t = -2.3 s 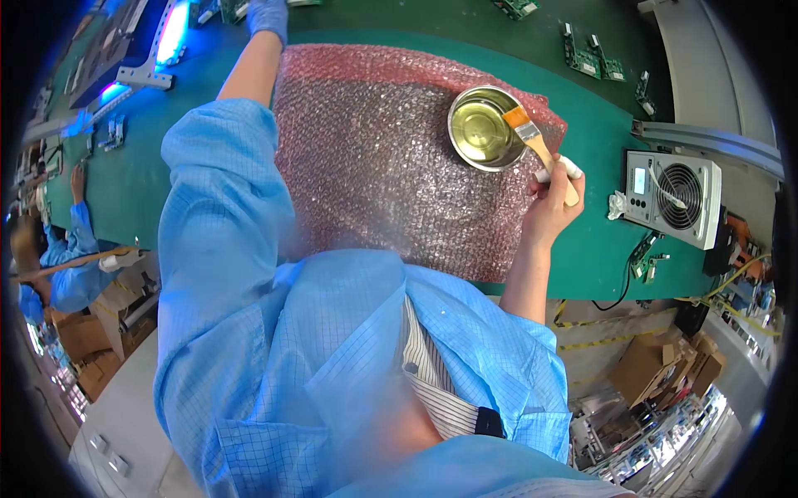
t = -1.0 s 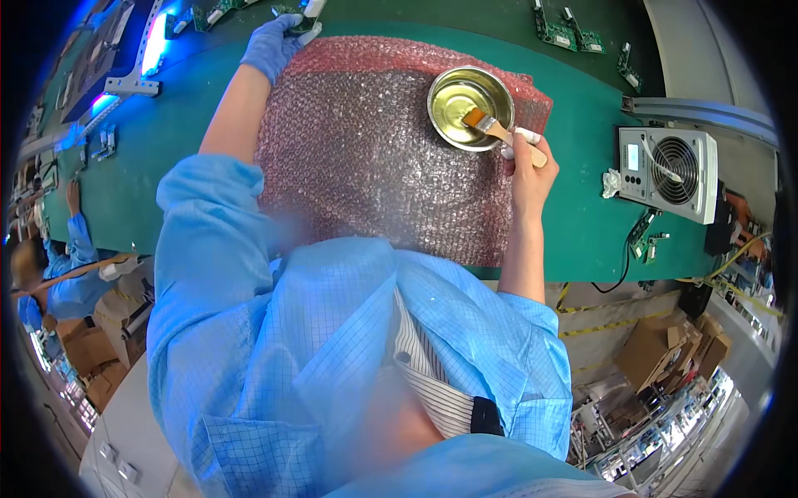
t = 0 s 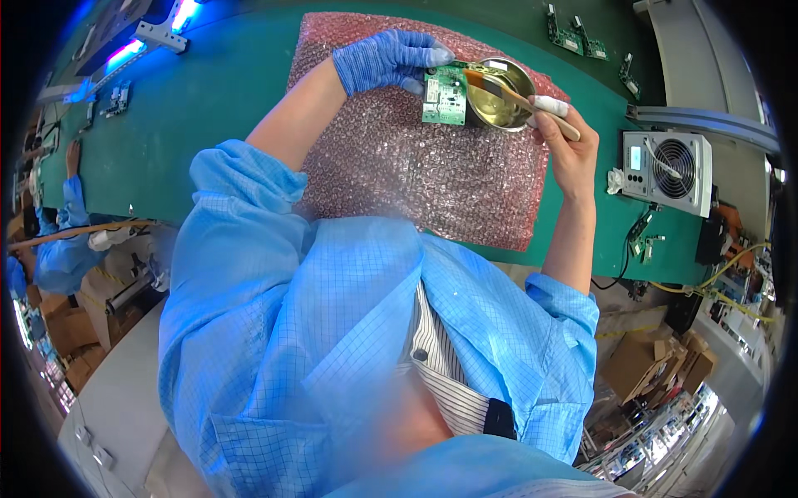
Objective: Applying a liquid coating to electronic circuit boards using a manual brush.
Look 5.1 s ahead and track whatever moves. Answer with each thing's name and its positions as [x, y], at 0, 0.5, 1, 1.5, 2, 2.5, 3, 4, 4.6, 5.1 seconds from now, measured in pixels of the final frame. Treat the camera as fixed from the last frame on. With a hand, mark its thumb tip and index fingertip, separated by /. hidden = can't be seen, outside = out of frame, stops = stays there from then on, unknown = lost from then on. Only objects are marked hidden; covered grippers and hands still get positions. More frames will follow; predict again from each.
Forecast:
wooden brush with orange bristles: [519, 101] [497, 123] [481, 99] [485, 98] [498, 101] [489, 105] [474, 101] [564, 130] [522, 118] [561, 140]
green circuit board: [445, 96] [445, 96] [446, 91] [449, 91] [440, 86] [437, 58] [429, 32] hidden hidden hidden
green circuit board: [565, 37] [565, 37] [565, 37] [565, 37] [565, 37] [565, 37] [565, 37] [538, 25] outside [380, 21]
left hand: [446, 55]/[450, 58] [441, 60]/[446, 59] [442, 57]/[445, 54] [444, 57]/[446, 51] [434, 57]/[440, 49] [415, 43]/[417, 35] [412, 17]/[408, 11] [534, 14]/[510, 3] outside [334, 2]/[344, 1]
right hand: [540, 115]/[534, 98] [510, 125]/[507, 121] [488, 102]/[489, 94] [492, 104]/[492, 95] [518, 106]/[511, 101] [503, 105]/[499, 104] [491, 101]/[486, 102] [586, 147]/[580, 142] [541, 121]/[535, 119] [583, 144]/[575, 141]

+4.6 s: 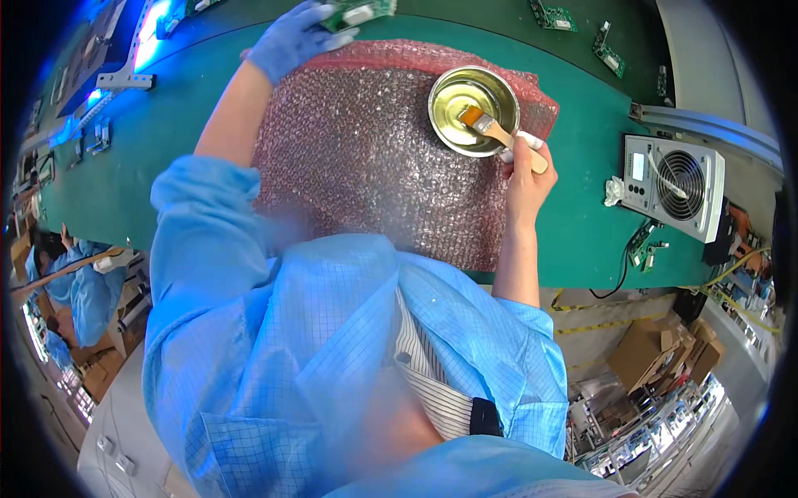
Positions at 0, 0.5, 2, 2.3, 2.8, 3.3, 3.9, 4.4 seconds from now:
wooden brush with orange bristles: [501, 136] [547, 161] [431, 133] [436, 167] [445, 148] [457, 129] [452, 137] [503, 142]
green circuit board: [357, 12] [282, 82] [357, 155] [344, 136] [342, 140] [327, 140] [315, 29] hidden
left hand: [339, 7]/[344, 5] [274, 29]/[287, 23] [390, 77]/[398, 67] [374, 60]/[382, 51] [374, 58]/[383, 49] [364, 58]/[359, 43] outside outside
right hand: [523, 139]/[517, 136] [571, 167]/[563, 162] [440, 139]/[439, 125] [451, 168]/[450, 159] [463, 149]/[461, 141] [474, 133]/[468, 129] [474, 143]/[470, 139] [526, 155]/[522, 150]

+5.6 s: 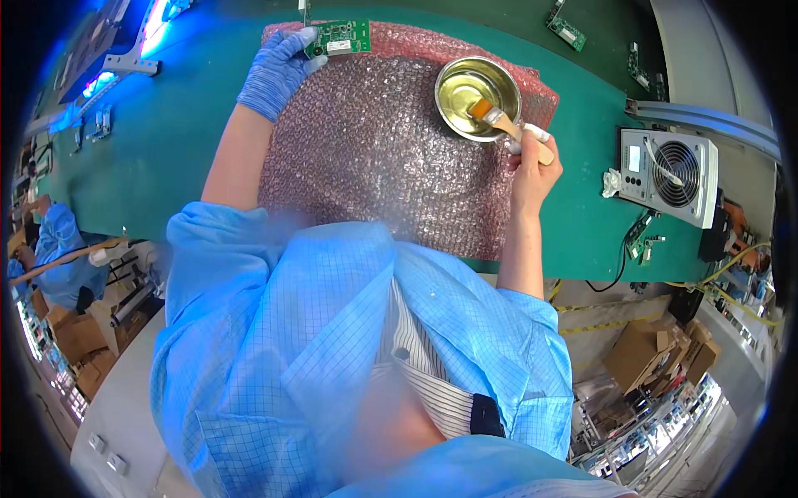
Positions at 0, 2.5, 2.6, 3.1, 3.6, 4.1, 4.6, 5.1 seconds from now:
wooden brush with orange bristles: [511, 129] [465, 133] [458, 138] [474, 109] [465, 108] [522, 125] [546, 135] [508, 127]
green circuit board: [339, 37] [394, 107] [392, 104] [396, 77] [360, 14] hidden hidden hidden
green circuit board: [567, 32] [567, 32] [567, 32] [567, 32] [567, 32] [567, 32] [536, 3] outside
left hand: [307, 32]/[308, 32] [395, 67]/[400, 58] [389, 65]/[395, 56] [378, 51]/[379, 41] outside outside outside outside
right hand: [530, 132]/[526, 129] [488, 133]/[479, 126] [480, 142]/[473, 136] [497, 111]/[490, 111] [493, 116]/[485, 111] [546, 140]/[539, 131] [571, 157]/[565, 148] [528, 131]/[522, 129]

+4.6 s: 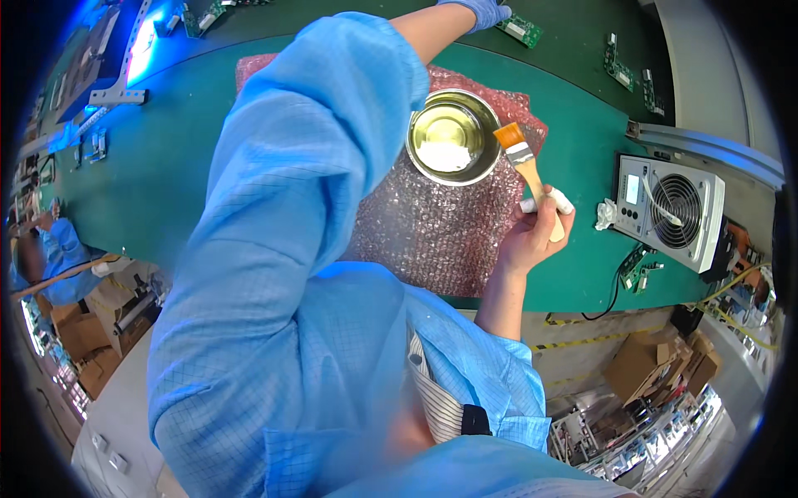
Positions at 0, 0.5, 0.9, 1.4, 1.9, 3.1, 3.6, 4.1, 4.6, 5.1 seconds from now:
wooden brush with orange bristles: [530, 177] [490, 167] [501, 172] [544, 185] [457, 163] [467, 166] [441, 182] [429, 179] [534, 121] [597, 55]
green circuit board: [519, 30] [422, 34] [310, 126] [349, 171] [368, 198] [368, 181] [364, 144] [366, 123] [322, 19] outside
green circuit board: [620, 68] [620, 68] [620, 68] [620, 68] [620, 68] [620, 68] [620, 68] [620, 68] [620, 68] [579, 42]
left hand: [514, 10]/outside [406, 11]/[415, 15] [286, 71]/[313, 66] [359, 87]/[384, 73] [395, 121]/[414, 104] [382, 113]/[399, 99] [364, 92]/[379, 75] [358, 81]/[369, 64] [296, 1]/[295, 2] [237, 40]/[226, 36]
right hand: [556, 202]/[551, 190] [511, 171]/[506, 169] [521, 175]/[514, 172] [571, 194]/[563, 186] [481, 182]/[478, 158] [488, 178]/[482, 165] [463, 192]/[461, 183] [445, 182]/[446, 177] [540, 137]/[537, 129] [576, 60]/[592, 57]

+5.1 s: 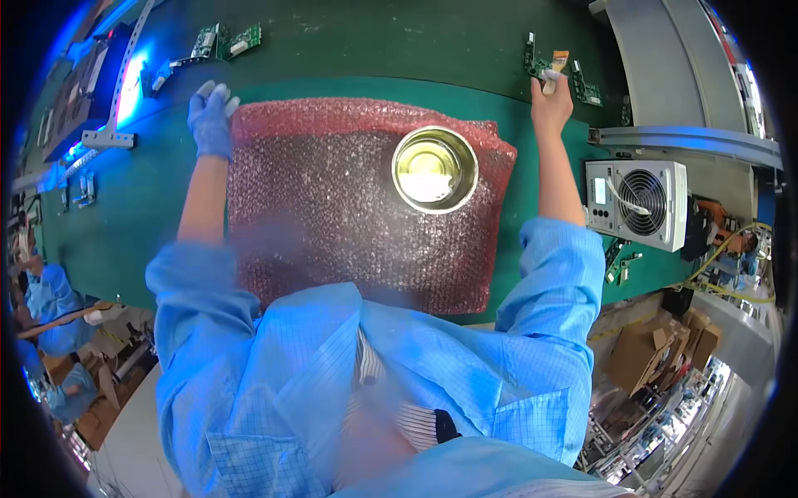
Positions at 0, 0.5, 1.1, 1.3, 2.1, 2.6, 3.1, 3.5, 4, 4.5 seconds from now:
wooden brush with orange bristles: [554, 72] [527, 40] [395, 74] [468, 153] [494, 190] [508, 192] [434, 184] [431, 217] [411, 204] [411, 199]
green circuit board: [536, 63] [509, 38] [323, 94] [285, 158] [308, 169] [347, 210] [356, 240] [351, 217] [354, 215] [359, 215]
left hand: [223, 88]/[212, 83] [258, 98]/[255, 85] [321, 80]/[333, 74] [272, 131]/[281, 107] [274, 133]/[292, 126] [346, 139]/[362, 127] [366, 153]/[380, 145] [356, 151]/[366, 141] [360, 150]/[367, 136] [365, 152]/[369, 137]
right hand: [534, 81]/[549, 76] [513, 53]/[524, 42] [382, 98]/[391, 80] [480, 159]/[482, 149] [514, 189]/[508, 188] [535, 195]/[529, 188] [456, 191]/[449, 174] [444, 218]/[443, 210] [420, 207]/[420, 197] [421, 203]/[420, 191]

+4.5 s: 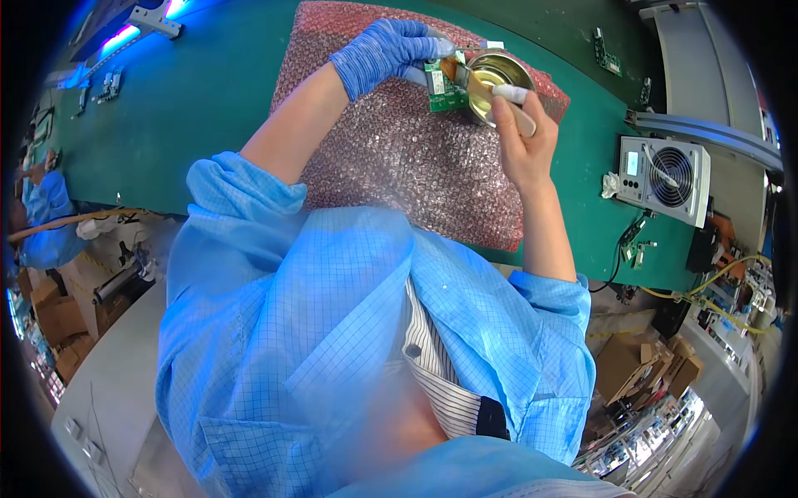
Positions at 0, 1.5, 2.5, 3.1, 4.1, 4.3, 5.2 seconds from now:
wooden brush with orange bristles: [487, 95] [471, 111] [598, 61] [594, 25] [525, 119] [523, 119] [548, 112]
green circuit board: [446, 85] [444, 46] outside outside hidden hidden hidden
green circuit board: [606, 56] [606, 56] [587, 38] [575, 19] [400, 54] [401, 57] [453, 90]
left hand: [446, 51]/[445, 45] [423, 20]/[424, 14] outside outside [381, 35]/[369, 20] [378, 33]/[372, 21] [449, 50]/[453, 48]
right hand: [498, 99]/[496, 91] [488, 109]/[487, 113] [586, 60]/[592, 61] [577, 30]/[587, 24] [544, 119]/[539, 120] [542, 118]/[536, 119] [575, 115]/[567, 108]

